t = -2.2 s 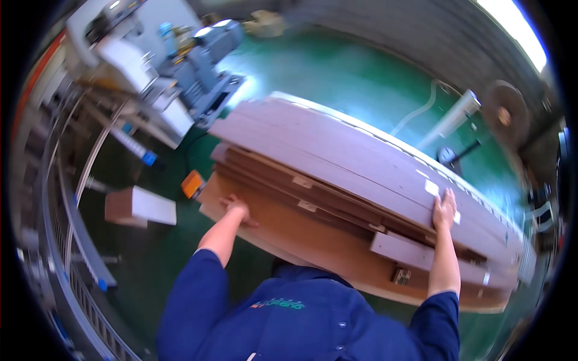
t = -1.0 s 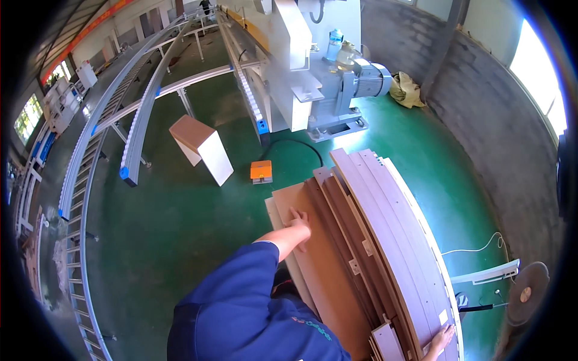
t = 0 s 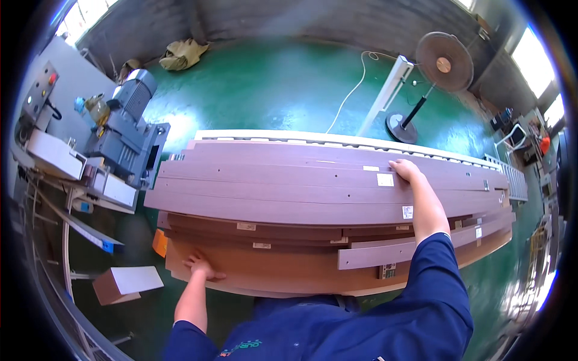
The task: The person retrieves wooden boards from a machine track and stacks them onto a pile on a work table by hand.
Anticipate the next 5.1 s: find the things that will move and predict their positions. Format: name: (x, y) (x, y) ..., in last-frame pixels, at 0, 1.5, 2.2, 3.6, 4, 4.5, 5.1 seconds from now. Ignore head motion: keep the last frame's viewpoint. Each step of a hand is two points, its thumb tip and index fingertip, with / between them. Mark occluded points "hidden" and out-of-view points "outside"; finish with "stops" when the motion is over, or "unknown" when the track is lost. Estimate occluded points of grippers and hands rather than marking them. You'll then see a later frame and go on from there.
long narrow mauve wooden board: hidden (109, 176) (109, 176) (176, 161) (204, 160) (236, 161) (280, 180)
right hand: (391, 163)/(395, 166) (389, 149)/(396, 150) (329, 283)/(322, 278) (375, 186)/(367, 163) (415, 186)/(408, 164) (371, 198)/(363, 174) (423, 195)/(417, 174)

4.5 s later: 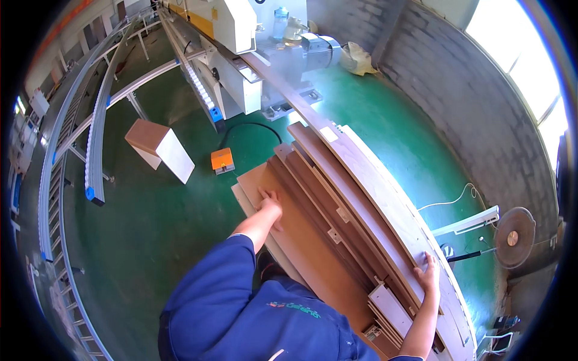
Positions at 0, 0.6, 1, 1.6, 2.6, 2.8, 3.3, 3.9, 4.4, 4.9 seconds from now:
long narrow mauve wooden board: (366, 171) (382, 210) (392, 234) (408, 258) (410, 231) (399, 216) (400, 210) (394, 196) (385, 187) (384, 188)
left hand: (278, 233)/(279, 194) (274, 233)/(273, 195) (266, 227)/(267, 189) (266, 225)/(266, 185) (273, 232)/(269, 199) (272, 231)/(272, 196) (273, 232)/(273, 196) (274, 231)/(276, 197) (275, 230)/(280, 194) (277, 227)/(283, 197)
right hand: (416, 272)/(427, 253) (437, 303)/(446, 286) (423, 281)/(427, 267) (427, 285)/(431, 272) (437, 287)/(442, 274) (443, 292)/(446, 279) (444, 292)/(447, 279) (444, 294)/(450, 278) (427, 280)/(436, 273) (413, 277)/(420, 274)

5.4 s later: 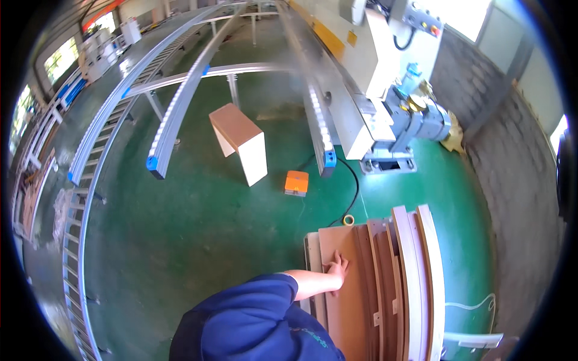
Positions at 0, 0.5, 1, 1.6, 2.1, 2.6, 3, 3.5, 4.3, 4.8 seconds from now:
long narrow mauve wooden board: (435, 289) (434, 308) (438, 303) (433, 281) (423, 292) (427, 319) stops
long narrow mauve wooden board: hidden hidden hidden (383, 130) (383, 130) (383, 130) (383, 130) (383, 130) (420, 207) (425, 228)
left hand: (334, 294)/(351, 260) (333, 291)/(348, 258) (333, 289)/(347, 256) (335, 292)/(352, 258) (333, 294)/(348, 261) (333, 288)/(338, 263) (287, 292)/(282, 277) (257, 299)/(252, 300) (298, 287)/(293, 284) (284, 288)/(278, 288)
right hand: (403, 360)/outside (430, 340)/(442, 340) (433, 339)/(446, 336) (430, 346)/(443, 341) (423, 351)/(435, 348) (420, 352)/(437, 345) (419, 351)/(439, 347) (415, 352)/(431, 348) (432, 315)/(448, 307) (431, 345)/(442, 335)

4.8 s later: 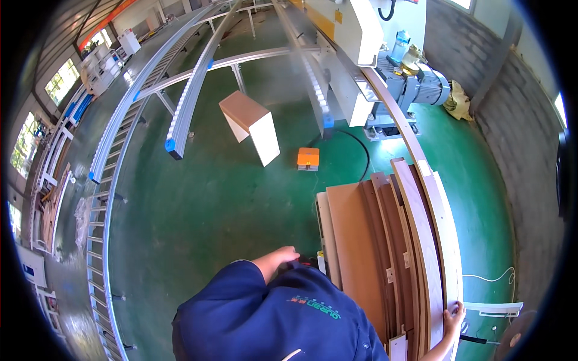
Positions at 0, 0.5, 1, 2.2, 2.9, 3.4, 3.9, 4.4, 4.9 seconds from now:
long narrow mauve wooden board: (429, 185) (441, 214) (446, 256) (435, 325) (428, 262) stops
left hand: (299, 255)/(294, 256) (297, 258)/(292, 258) (294, 257)/(289, 257) (291, 246)/(287, 244) (287, 246)/(283, 247) (289, 262)/(284, 264) (280, 268)/(276, 267) (254, 290)/(250, 290) (255, 288)/(252, 286)
right hand: (446, 315)/(457, 303) (453, 318)/(463, 312) (444, 323)/(457, 314) (446, 340)/(449, 340) (445, 337)/(447, 340) (447, 347)/(450, 349) unknown

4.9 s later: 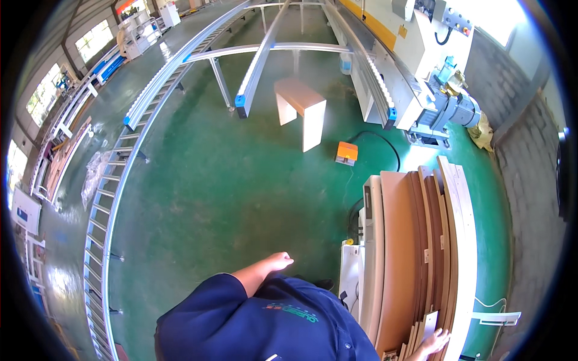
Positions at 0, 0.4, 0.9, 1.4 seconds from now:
left hand: (293, 261)/(288, 260) (248, 271)/(244, 271) (231, 281)/(229, 284) (232, 280)/(232, 282)
right hand: (441, 329)/(448, 331) (363, 318)/(371, 312) (318, 339)/(320, 338) (332, 323)/(333, 321)

